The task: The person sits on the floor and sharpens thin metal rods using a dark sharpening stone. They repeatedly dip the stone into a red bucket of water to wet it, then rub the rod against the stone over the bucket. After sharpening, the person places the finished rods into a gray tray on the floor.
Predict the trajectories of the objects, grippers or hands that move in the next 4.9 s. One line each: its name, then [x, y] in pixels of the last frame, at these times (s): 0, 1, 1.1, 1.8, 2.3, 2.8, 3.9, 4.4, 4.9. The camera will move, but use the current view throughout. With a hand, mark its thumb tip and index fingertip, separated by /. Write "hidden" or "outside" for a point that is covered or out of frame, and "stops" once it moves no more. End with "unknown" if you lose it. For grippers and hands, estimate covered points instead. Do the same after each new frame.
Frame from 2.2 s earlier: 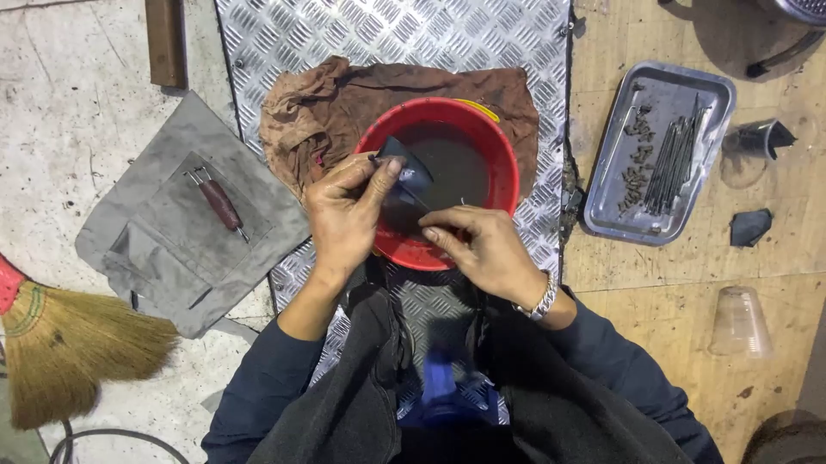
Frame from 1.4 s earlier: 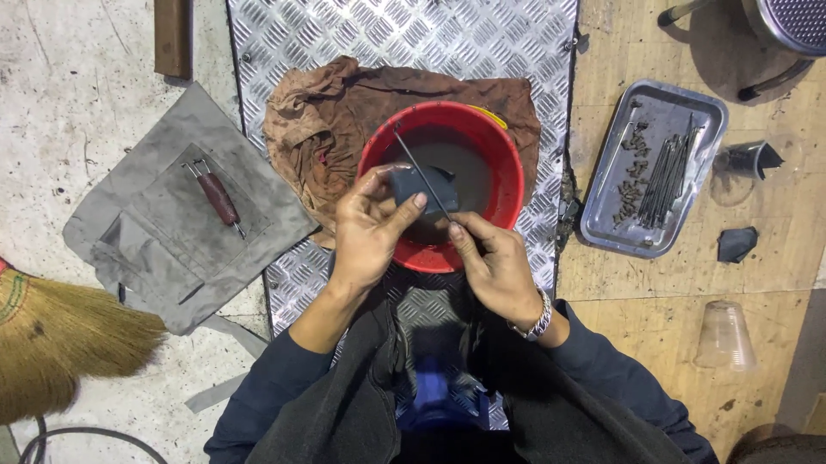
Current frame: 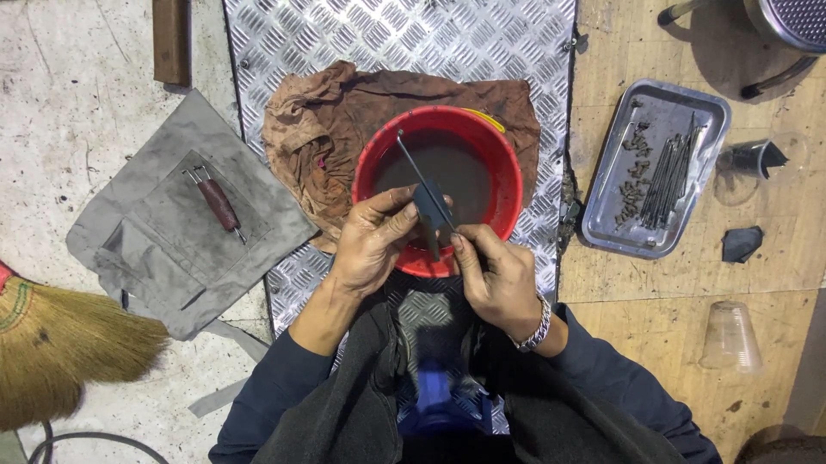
thin metal spoke rod: [427, 186] [410, 194] [410, 191] [415, 184] [446, 184] [443, 176] [429, 194] stops
dark flat abrasive piece (sharpening stone): [430, 206] [434, 194] [438, 194] [426, 207] [454, 173] [466, 190] [439, 177] [431, 151] [447, 173]
left hand: [418, 204]/[427, 189] [421, 215]/[417, 197] [420, 214]/[415, 201] [418, 185]/[428, 186] [439, 163]/[450, 173] [445, 176]/[453, 185] [419, 160]/[433, 174] [412, 141]/[417, 152] [417, 161]/[429, 173]
right hand: [457, 237]/[448, 242] [436, 249]/[435, 248] [434, 248]/[431, 253] [438, 244]/[421, 248] [460, 238]/[451, 240] [460, 230]/[454, 234] [453, 249]/[437, 256] [451, 245]/[444, 241] [453, 242]/[445, 237]

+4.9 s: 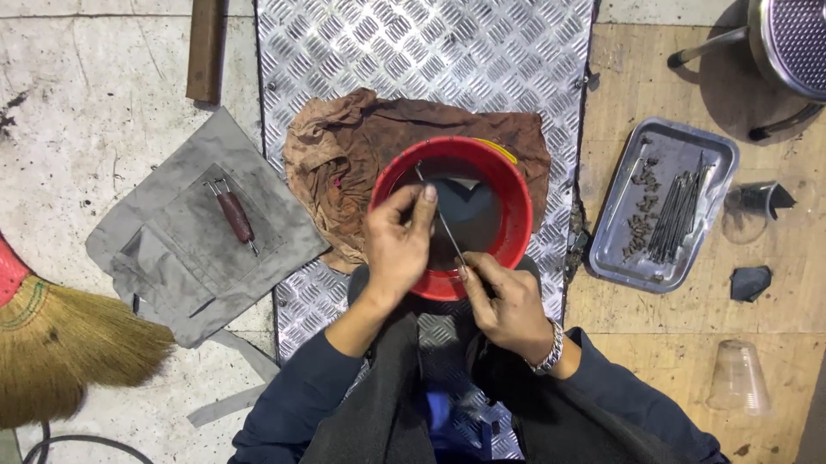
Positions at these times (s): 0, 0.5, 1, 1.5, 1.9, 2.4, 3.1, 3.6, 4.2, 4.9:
thin metal spoke rod: [440, 217] [438, 214] [455, 208] [445, 211] [459, 205] [442, 211] stops
dark flat abrasive piece (sharpening stone): [460, 202] [438, 189] [480, 226] [456, 189] [486, 225] [452, 188] [464, 208] [457, 201] [457, 203] [454, 191]
left hand: [431, 189]/[442, 201] [421, 178]/[438, 190] [458, 210]/[465, 225] [438, 176]/[447, 187] [462, 210]/[471, 224] [435, 177]/[445, 195] [445, 193]/[451, 205] [439, 188]/[448, 206] [438, 193]/[446, 206] [435, 182]/[445, 196]
right hand: [462, 269]/[455, 263] [462, 267]/[447, 268] [466, 257]/[458, 259] [462, 260]/[456, 264] [468, 261]/[467, 263] [465, 261]/[450, 267] [463, 265]/[445, 277] [464, 265]/[453, 278] [459, 268]/[458, 275] [458, 268]/[452, 281]

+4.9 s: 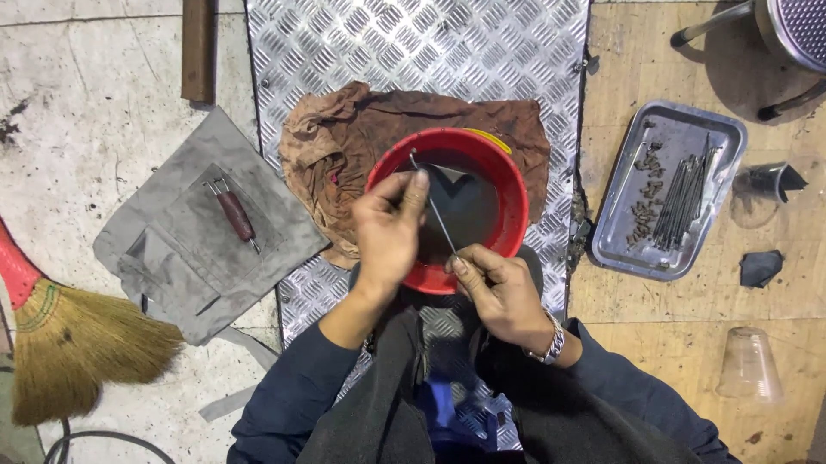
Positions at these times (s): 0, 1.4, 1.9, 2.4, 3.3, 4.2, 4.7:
thin metal spoke rod: [434, 208] [437, 211] [436, 210] [442, 204] [435, 208] [485, 195] [484, 192]
dark flat abrasive piece (sharpening stone): [445, 183] [459, 207] [447, 180] [477, 225] [448, 187] [459, 223] [494, 222]
left hand: [425, 174]/[437, 188] [438, 195]/[444, 213] [424, 170]/[433, 187] [449, 210]/[458, 223] [425, 176]/[436, 193] [442, 210]/[448, 203] [492, 216]/[514, 198]
right hand: [453, 260]/[447, 274] [452, 266]/[449, 270] [454, 264]/[452, 269] [459, 255]/[458, 266] [454, 260]/[453, 271] [517, 215]/[536, 107] [546, 253]/[522, 239]

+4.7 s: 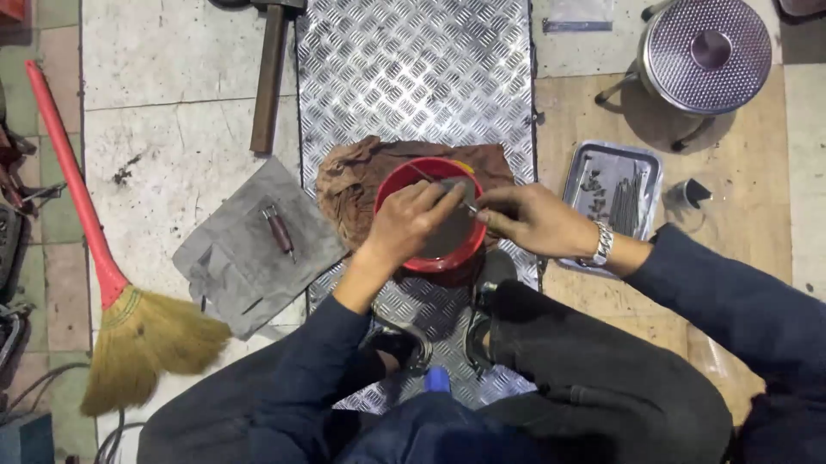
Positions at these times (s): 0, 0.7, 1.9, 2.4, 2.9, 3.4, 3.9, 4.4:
thin metal spoke rod: [443, 186] [424, 210] [432, 215] stops
dark flat abrasive piece (sharpening stone): [452, 206] [452, 214] [446, 206] [436, 196] [437, 192] [441, 202] [427, 187] [447, 209]
left hand: [450, 203]/[463, 191] [436, 223]/[433, 223] [432, 208]/[434, 210] [422, 204]/[423, 203] [425, 198]/[428, 198] [425, 207]/[428, 206] [419, 191]/[421, 189] [434, 214]/[435, 213]
right hand: [479, 218]/[467, 214] [453, 240]/[445, 242] [453, 245]/[444, 248] [450, 250]/[440, 253] [454, 248]/[452, 247] [451, 244]/[441, 250] [450, 248]/[441, 254] [451, 245]/[447, 247]

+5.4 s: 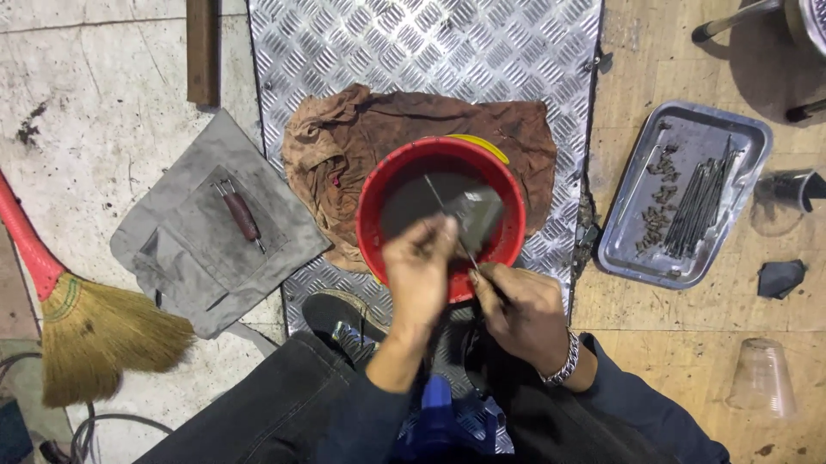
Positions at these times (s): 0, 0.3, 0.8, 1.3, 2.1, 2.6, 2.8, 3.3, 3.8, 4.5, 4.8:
thin metal spoke rod: [452, 223] [448, 228] [451, 220] [449, 229] [448, 211] [447, 199] [445, 206] [437, 227] stops
dark flat abrasive piece (sharpening stone): [475, 215] [453, 190] [478, 224] [447, 173] hidden hidden hidden [400, 224] [400, 229] [408, 235] [414, 238]
left hand: [455, 222]/[458, 220] [435, 197]/[440, 192] [453, 228]/[455, 227] [431, 179]/[432, 173] [414, 233]/[415, 218] [423, 224]/[409, 226] [428, 223]/[415, 231] [433, 230]/[419, 193] [422, 215]/[416, 200] [403, 219]/[411, 206] [411, 223]/[424, 202]
right hand: [474, 273]/[472, 279] [477, 279]/[469, 282] [480, 270]/[464, 281] [477, 272]/[462, 282] [466, 234]/[472, 228] [465, 253]/[458, 248] [466, 263]/[456, 258] [456, 276]/[454, 267] [456, 276]/[452, 262] [470, 270]/[464, 261] [472, 272]/[464, 268]

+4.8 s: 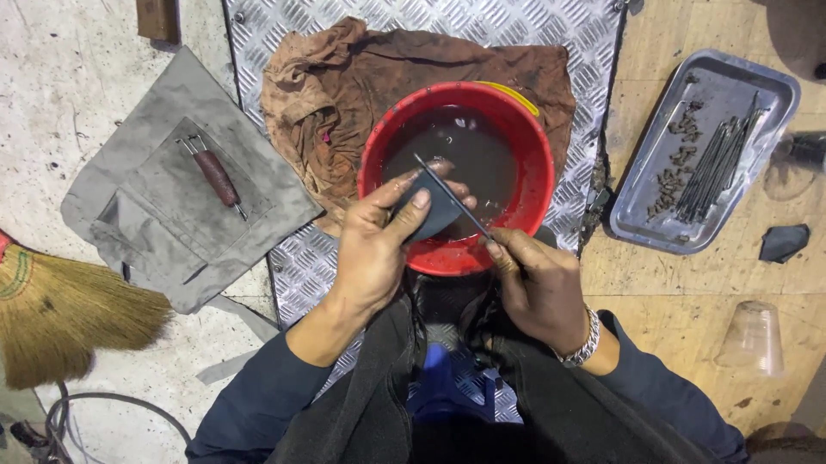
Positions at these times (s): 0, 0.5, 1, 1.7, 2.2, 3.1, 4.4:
dark flat abrasive piece (sharpening stone): [432, 206] [444, 222] [446, 225] [431, 206] [419, 201] [418, 198] [441, 223]
left hand: [431, 189]/[444, 164] [443, 196]/[461, 186] [449, 205]/[468, 195] [431, 189]/[445, 173] [425, 183]/[428, 160] [416, 178]/[430, 162] [444, 207]/[454, 200]
right hand: [492, 244]/[483, 239] [491, 244]/[477, 240] [498, 244]/[485, 245] [499, 240]/[492, 254] [487, 239]/[479, 229] [482, 242]/[476, 235] [481, 250]/[477, 243]

